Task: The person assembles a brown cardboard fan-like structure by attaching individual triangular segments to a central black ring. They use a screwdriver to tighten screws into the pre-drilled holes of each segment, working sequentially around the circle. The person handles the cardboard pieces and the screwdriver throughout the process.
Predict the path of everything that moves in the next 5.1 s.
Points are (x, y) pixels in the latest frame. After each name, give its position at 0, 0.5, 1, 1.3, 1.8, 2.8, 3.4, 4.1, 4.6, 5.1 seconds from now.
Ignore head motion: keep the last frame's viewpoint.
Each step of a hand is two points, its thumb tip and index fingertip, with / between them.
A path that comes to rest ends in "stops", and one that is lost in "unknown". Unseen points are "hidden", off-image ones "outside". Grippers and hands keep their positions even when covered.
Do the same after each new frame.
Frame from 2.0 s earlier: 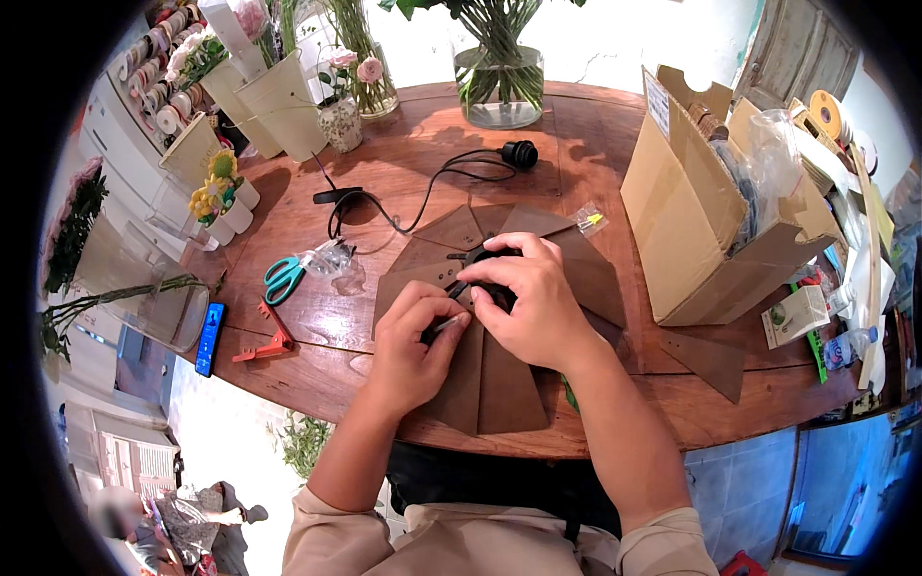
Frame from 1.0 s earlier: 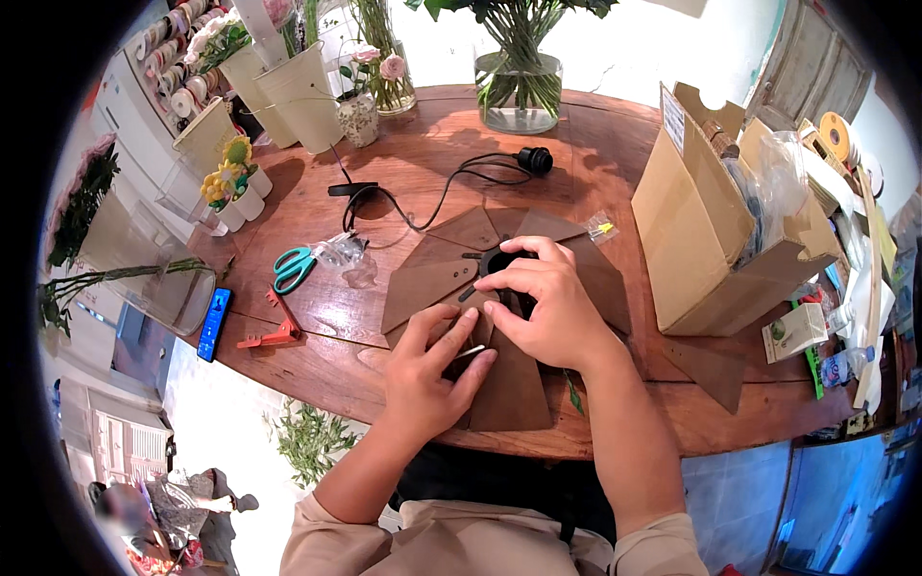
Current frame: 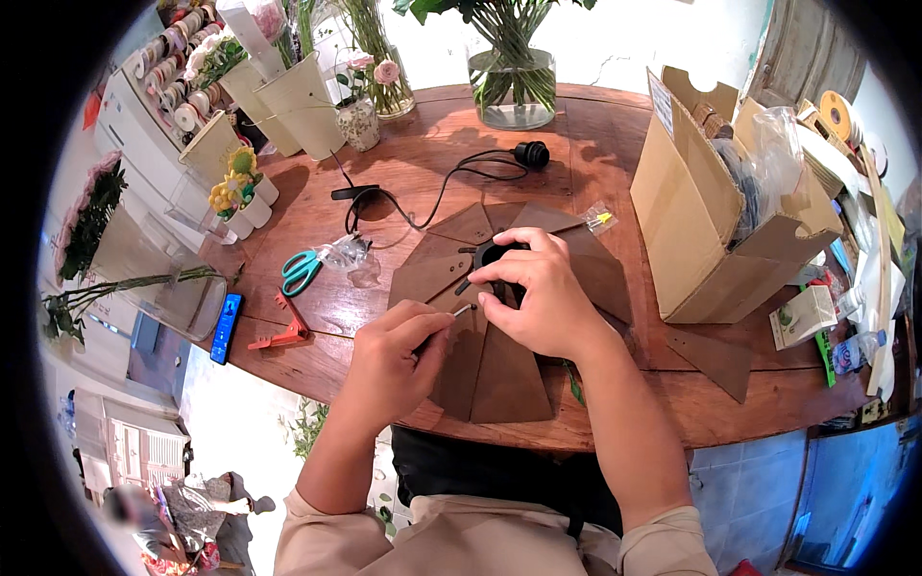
brown fan-like segment assembly with black ring: (497, 305) (498, 307) (499, 307) (498, 306) (499, 307) (499, 312) (500, 311) (484, 309) (477, 307) (475, 308)
black-handled screwdriver: (444, 324) (442, 327) (448, 325) (452, 323) (444, 312) hidden (457, 299) (284, 258) (350, 241) (367, 250)
left hand: (440, 334)/(450, 319) (439, 336)/(451, 321) (433, 311)/(434, 301) (479, 325)/(458, 313) (451, 312)/(447, 303) (464, 319)/(459, 303) (460, 317)/(449, 297) (310, 254)/(309, 254) (358, 247)/(349, 244) (365, 256)/(362, 249)
right hand: (485, 299)/(479, 282) (484, 299)/(478, 282) (483, 298)/(477, 280) (480, 298)/(474, 281) (482, 296)/(474, 280) (487, 310)/(476, 276) (489, 311)/(479, 276) (500, 308)/(487, 277) (513, 310)/(494, 279) (511, 311)/(491, 280)

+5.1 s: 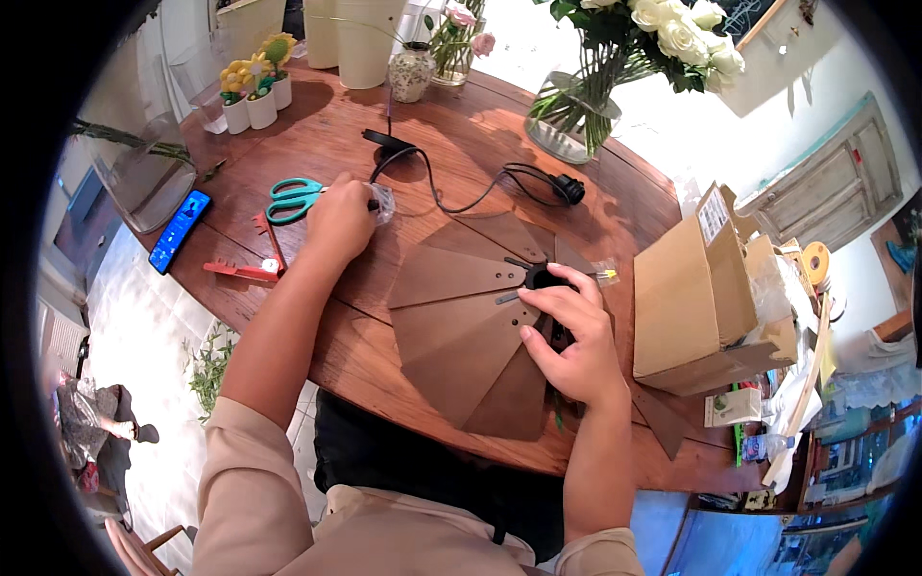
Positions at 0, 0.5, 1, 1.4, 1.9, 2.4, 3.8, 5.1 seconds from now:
brown fan-like segment assembly with black ring: (501, 320) (504, 314) (505, 311) (515, 322) (515, 322) (515, 322) (517, 316) (525, 320)
black-handled screwdriver: (372, 206) (372, 209) (350, 213) (502, 270) (466, 265) (485, 301) (486, 308) (471, 308)
left hand: (368, 211)/(366, 202) (357, 210)/(360, 204) (356, 205)/(355, 194) (548, 315)/(550, 313) (494, 244)/(486, 265) (519, 310)/(508, 303) (518, 310)/(510, 302) (507, 304)/(497, 304)
right hand: (527, 333)/(524, 299) (528, 340)/(529, 305) (530, 338)/(534, 300) (537, 326)/(555, 312) (537, 326)/(542, 317) (528, 324)/(535, 313) (523, 324)/(528, 314) (512, 323)/(513, 318)

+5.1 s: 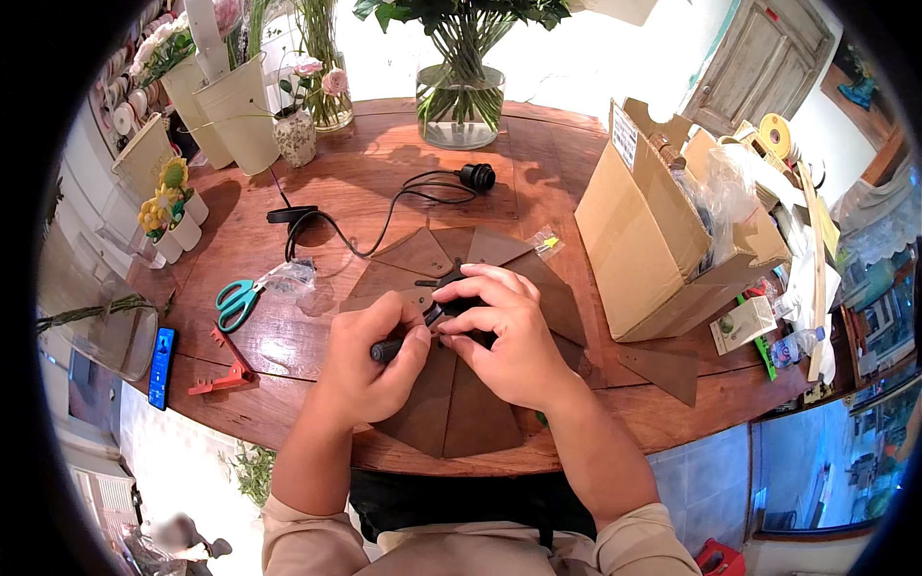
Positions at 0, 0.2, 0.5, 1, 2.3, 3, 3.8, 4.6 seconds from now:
brown fan-like segment assembly with black ring: (458, 334) (458, 333) (456, 334) (463, 331) (456, 327) (461, 333) (456, 333) (476, 323)
black-handled screwdriver: (388, 350) (394, 353) (397, 355) (412, 350) (386, 341) hidden hidden hidden
left hand: (421, 332)/(412, 335) (425, 334)/(415, 336) (428, 335)/(416, 336) (436, 352)/(420, 343) (416, 342)/(409, 333) (390, 351)/(392, 329) (406, 339)/(385, 345) (378, 367)/(376, 351)
right hand: (448, 342)/(445, 337) (451, 340)/(447, 333) (454, 342)/(449, 316) (453, 337)/(455, 313) (429, 325)/(431, 299) (433, 326)/(420, 297) (419, 335)/(407, 326) (420, 354)/(439, 332)

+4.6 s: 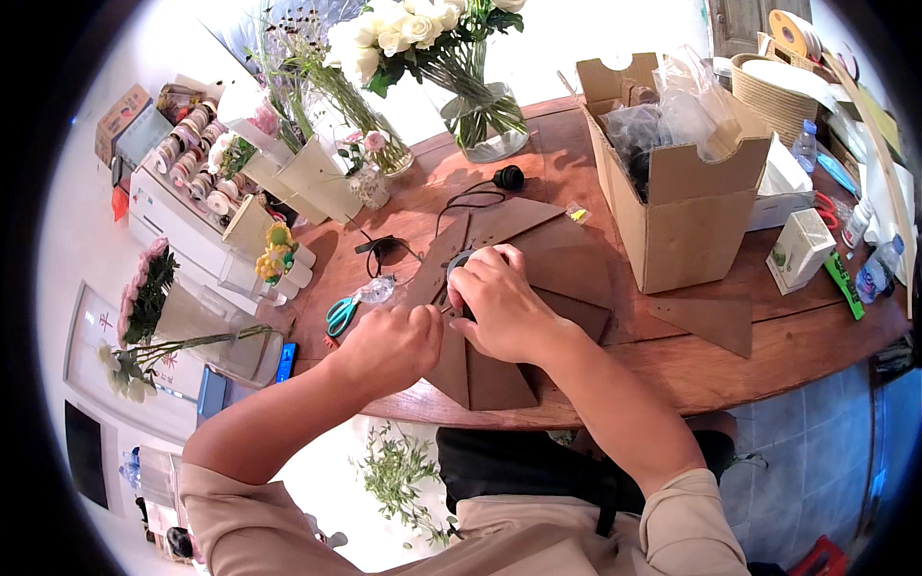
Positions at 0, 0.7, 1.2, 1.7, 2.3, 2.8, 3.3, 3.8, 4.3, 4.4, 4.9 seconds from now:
brown fan-like segment assembly with black ring: (497, 295) (497, 296) (427, 291) (365, 280) (442, 268) (427, 266) (447, 246) (459, 238) (473, 245) (395, 252) (454, 311)
black-handled screwdriver: hidden hidden (373, 409) (391, 438) (425, 488) (461, 530) (484, 532) (451, 526) (422, 518) (408, 479) (374, 356)
left hand: (422, 337)/(421, 326) (425, 341)/(422, 327) (352, 387)/(363, 370) (386, 401)/(368, 378) (434, 458)/(406, 452) (458, 478)/(430, 491) (480, 488)/(452, 498) (484, 494)/(458, 506) (445, 469)/(417, 468) (402, 433)/(368, 410) (392, 353)/(408, 334)
right hand: (455, 326)/(461, 304) (456, 323)/(463, 307) (443, 334)/(475, 317) (462, 330)/(500, 319) (455, 336)/(459, 316) (455, 320)/(469, 301) (469, 318)/(490, 300) (478, 316)/(505, 302) (479, 311)/(512, 301) (478, 310)/(510, 302) (468, 313)/(485, 298)

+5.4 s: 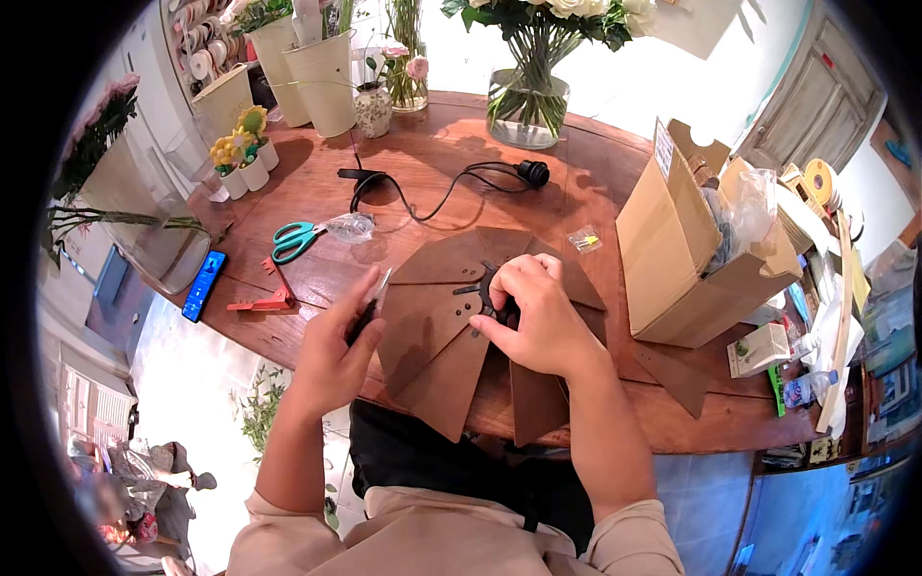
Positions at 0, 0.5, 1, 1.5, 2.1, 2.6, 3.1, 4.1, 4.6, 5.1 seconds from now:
black-handled screwdriver: (367, 312) (407, 303) (413, 303) (417, 302) (423, 298) (427, 299) (427, 297) (415, 300) (411, 289) (381, 259)
left hand: (371, 321)/(371, 281) (423, 311)/(419, 302) (420, 312)/(420, 305) (423, 313)/(420, 298) (416, 292)/(397, 280) (414, 285)/(399, 279) (412, 306)/(420, 292) (416, 301)/(427, 287) (410, 293)/(412, 285) (402, 277)/(408, 274)
right hand: (479, 321)/(502, 306) (479, 310)/(473, 297) (476, 310)/(464, 298) (475, 311)/(465, 299) (471, 311)/(461, 299) (471, 312)/(462, 300) (469, 312)/(461, 300) (468, 313)/(454, 307) (466, 309)/(452, 303) (466, 305)/(450, 298)

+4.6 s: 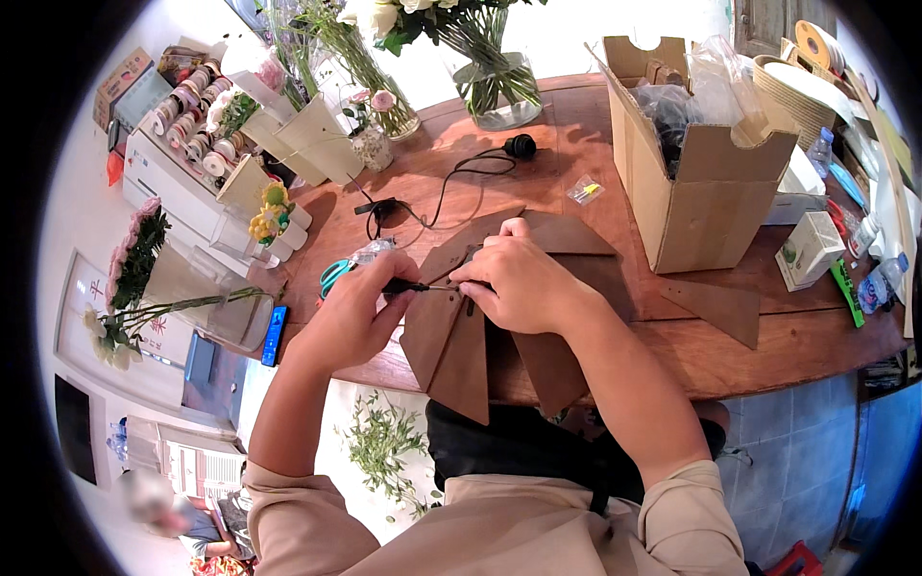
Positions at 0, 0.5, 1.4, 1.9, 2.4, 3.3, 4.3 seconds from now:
black-handled screwdriver: (408, 285) (382, 269) (405, 287) (412, 289) (421, 287) (451, 289) (458, 287)
left hand: (408, 289)/(408, 282) (404, 278)/(409, 274) (417, 283)/(421, 287) (421, 287)/(425, 287) (430, 289)/(432, 282) (435, 295)/(437, 291) (439, 297)/(431, 293)

